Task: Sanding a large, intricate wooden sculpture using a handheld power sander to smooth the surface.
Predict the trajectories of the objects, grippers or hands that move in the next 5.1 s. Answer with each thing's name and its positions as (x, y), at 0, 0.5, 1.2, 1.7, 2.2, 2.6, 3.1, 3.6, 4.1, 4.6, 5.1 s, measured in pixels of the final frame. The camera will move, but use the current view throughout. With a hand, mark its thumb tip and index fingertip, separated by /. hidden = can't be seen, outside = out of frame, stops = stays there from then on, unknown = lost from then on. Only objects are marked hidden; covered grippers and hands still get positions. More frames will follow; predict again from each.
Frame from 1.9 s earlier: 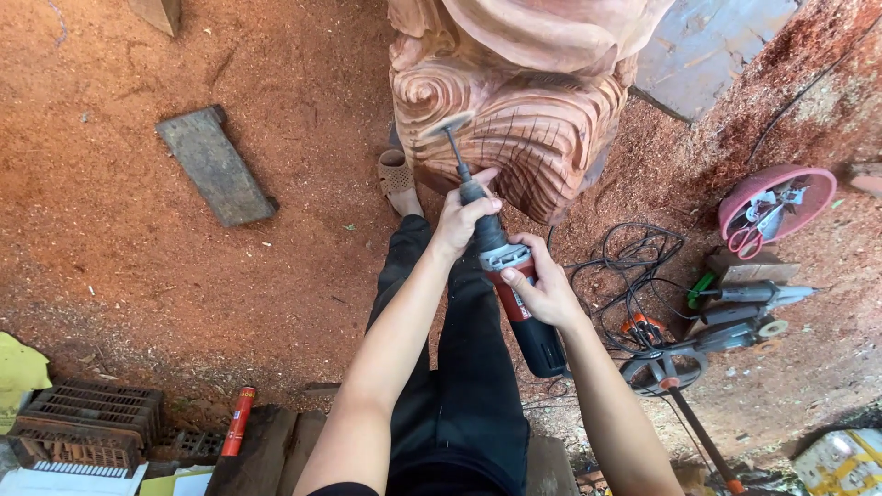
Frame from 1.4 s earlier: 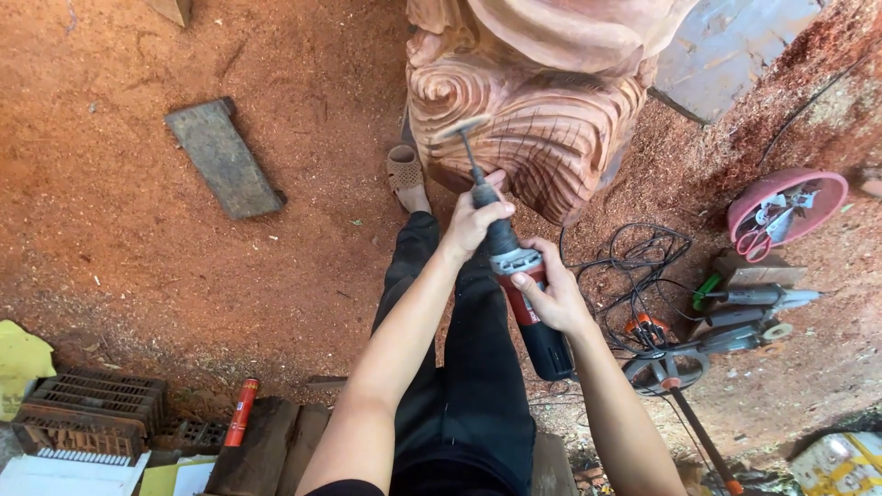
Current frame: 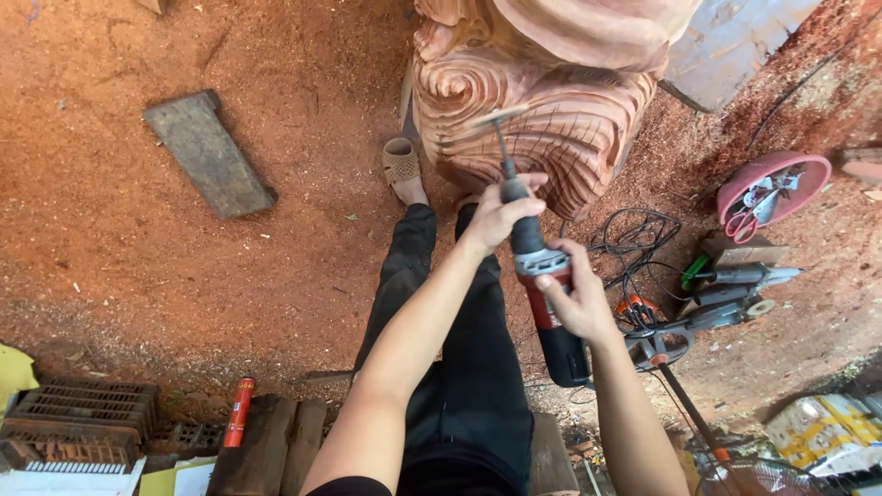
red and black power sander: (539, 262) (546, 264) (589, 260) (589, 252) (587, 251) (584, 249) (597, 253) (608, 245) stops
left hand: (545, 209)/(543, 195) (557, 207)/(554, 196) (628, 203)/(621, 197) (601, 195)/(591, 195) (591, 196)/(582, 193) (584, 190)/(575, 191) (613, 194)/(608, 188) (636, 187)/(619, 189) (639, 187)/(623, 190) (626, 195)/(614, 197) (630, 195)/(619, 201)
right hand: (538, 278)/(550, 244) (546, 276)/(560, 244) (592, 270)/(604, 246) (591, 266)/(598, 232) (590, 266)/(594, 232) (588, 264)/(591, 230) (601, 265)/(609, 233) (618, 255)/(622, 228) (621, 257)/(625, 230) (616, 266)/(619, 235) (615, 263)/(621, 232)

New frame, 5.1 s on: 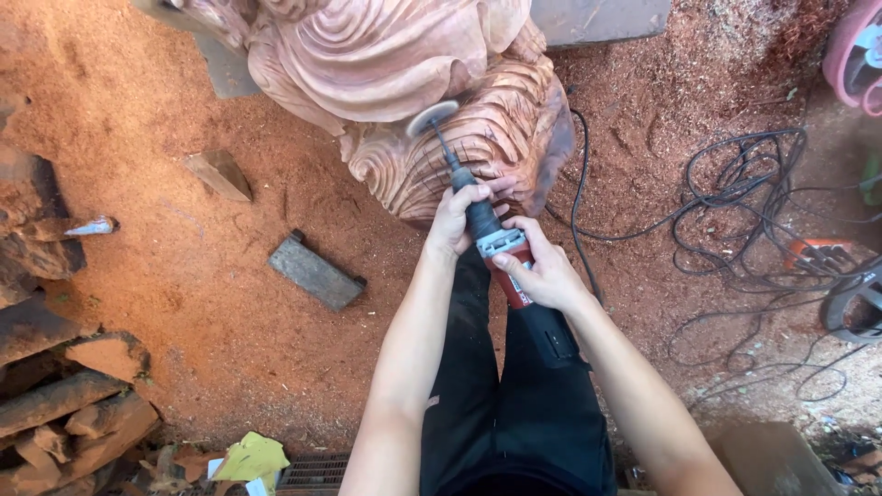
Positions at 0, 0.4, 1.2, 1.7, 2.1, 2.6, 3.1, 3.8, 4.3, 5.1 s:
red and black power sander: (499, 242) (528, 242) (543, 242) (555, 228) (565, 212) (593, 200) (585, 208) (595, 193) (599, 175) (597, 171)
left hand: (491, 190)/(492, 198) (534, 184)/(537, 180) (558, 183)/(551, 183) (547, 171)/(538, 174) (546, 161)/(542, 169) (567, 149)/(563, 160) (584, 153)/(573, 156) (583, 141)/(575, 150) (566, 132)/(559, 137) (565, 128)/(558, 134)
right hand: (495, 257)/(505, 223) (527, 250)/(538, 221) (547, 248)/(550, 225) (559, 229)/(562, 201) (577, 216)/(573, 191) (609, 203)/(599, 178) (604, 206)/(595, 190) (605, 196)/(597, 176) (621, 174)/(605, 153) (620, 167)/(605, 148)

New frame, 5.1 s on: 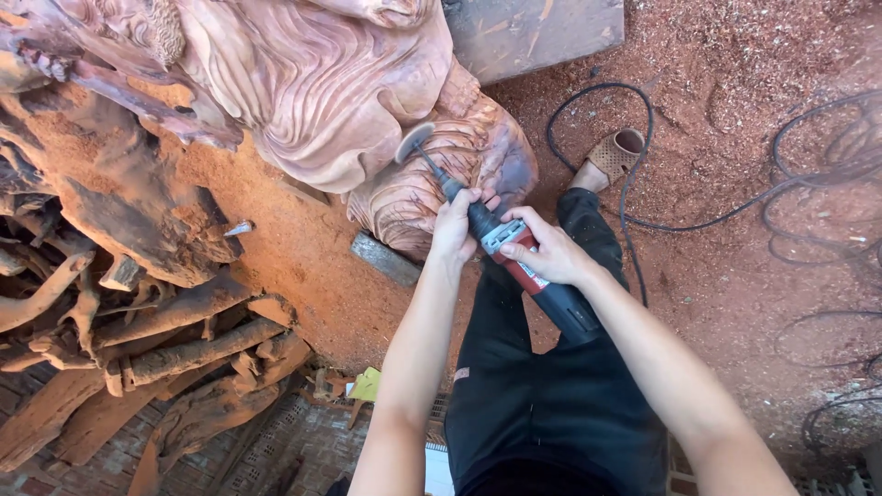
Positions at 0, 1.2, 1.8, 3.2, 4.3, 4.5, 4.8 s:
red and black power sander: (503, 236) (477, 262) (475, 257) (516, 211) (509, 222) (508, 234) (495, 232)
left hand: (482, 190)/(483, 190) (487, 207)/(486, 204) (487, 202)/(486, 202) (490, 168)/(490, 175) (489, 173)/(488, 180) (496, 180)/(494, 185) (487, 177)/(485, 183)
right hand: (498, 246)/(502, 217) (466, 275)/(482, 252) (462, 264)/(482, 243) (506, 216)/(510, 193) (501, 231)/(507, 204) (499, 240)/(508, 215) (484, 238)/(495, 213)

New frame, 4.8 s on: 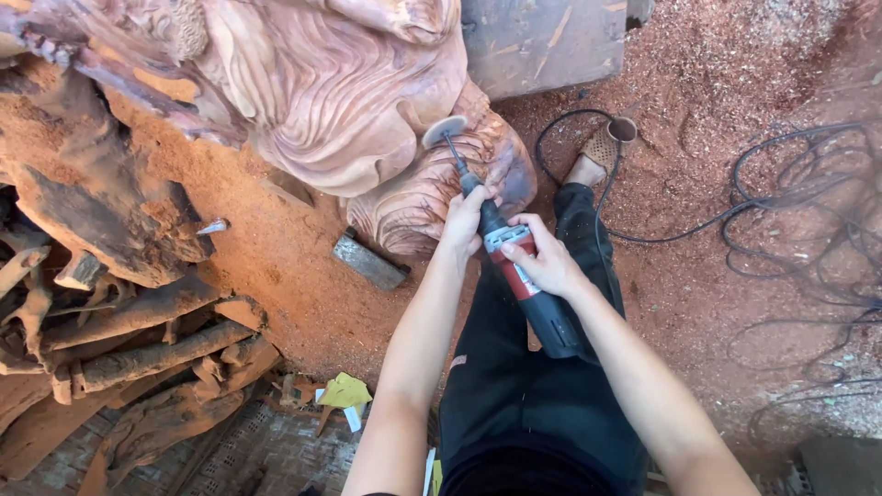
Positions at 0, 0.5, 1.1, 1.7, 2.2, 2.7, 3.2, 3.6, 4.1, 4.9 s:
red and black power sander: (506, 238) (505, 243) (491, 250) (478, 257) (491, 253) (481, 255) (428, 257) (429, 254) (440, 245) (399, 264)
left hand: (497, 186)/(494, 192) (498, 192)/(495, 197) (493, 198)/(490, 202) (486, 203)/(483, 207) (506, 204)/(500, 206) (494, 202)/(490, 206) (429, 189)/(428, 190) (422, 188)/(428, 186) (427, 177)/(425, 188) (411, 195)/(408, 205)
right hand: (501, 243)/(508, 220) (501, 249)/(510, 227) (484, 254)/(499, 236) (469, 263)/(487, 246) (488, 257)/(500, 244) (473, 261)/(490, 244) (428, 263)/(434, 241) (425, 257)/(433, 236) (434, 241)/(440, 225) (391, 264)/(407, 248)

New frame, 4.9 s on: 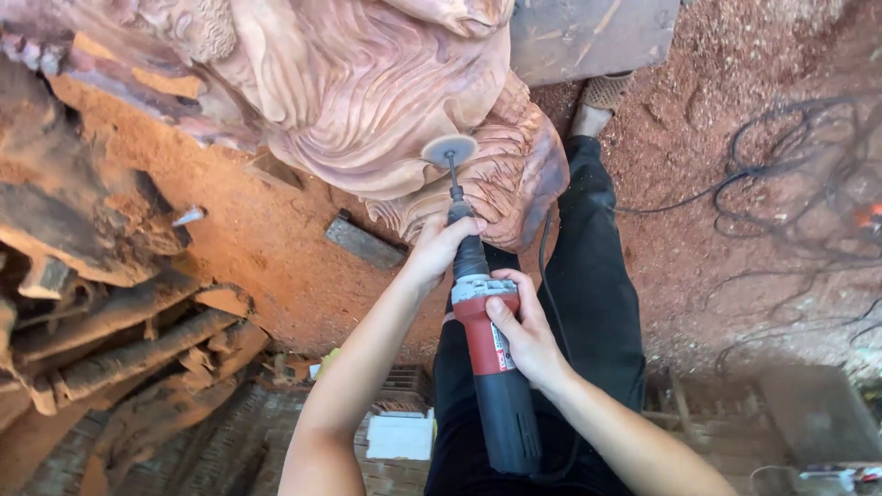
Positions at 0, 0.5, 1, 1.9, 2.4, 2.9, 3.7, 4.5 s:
red and black power sander: (482, 289) (467, 289) (481, 274) (512, 255) (531, 262) (516, 265) (526, 266) (518, 252)
left hand: (483, 215)/(477, 224) (472, 220)/(467, 228) (477, 201)/(474, 207) (494, 191)/(490, 185) (518, 191)/(516, 202) (511, 190)/(509, 201) (513, 196)/(496, 176) (503, 191)/(504, 195)
right hand: (488, 297)/(490, 274) (474, 298)/(479, 276) (487, 281)/(490, 258) (520, 262)/(516, 237) (537, 273)/(531, 247) (519, 280)/(520, 254) (524, 316)/(539, 249) (520, 294)/(528, 235)

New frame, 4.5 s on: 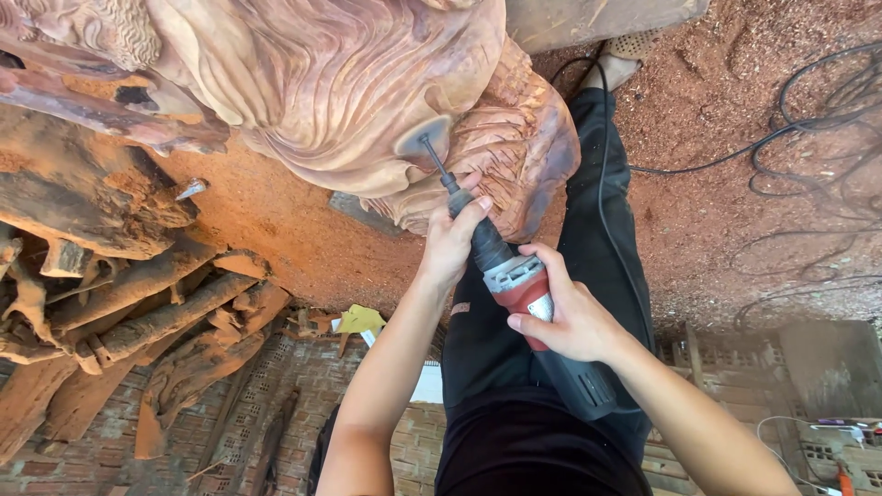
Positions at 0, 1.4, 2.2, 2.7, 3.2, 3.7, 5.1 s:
red and black power sander: (511, 273) (543, 260) (532, 249) (549, 226) (562, 205) (579, 176) (546, 211)
left hand: (495, 203)/(497, 203) (510, 193)/(493, 173) (498, 185)/(491, 172) (504, 172)/(495, 158) (507, 152)/(490, 136) (523, 118)/(507, 117) (524, 128)/(509, 127)
right hand: (511, 323)/(524, 253) (546, 302)/(552, 237) (535, 286)/(536, 222) (558, 262)/(548, 200) (578, 242)/(563, 176) (600, 219)/(577, 149) (543, 251)/(553, 180)

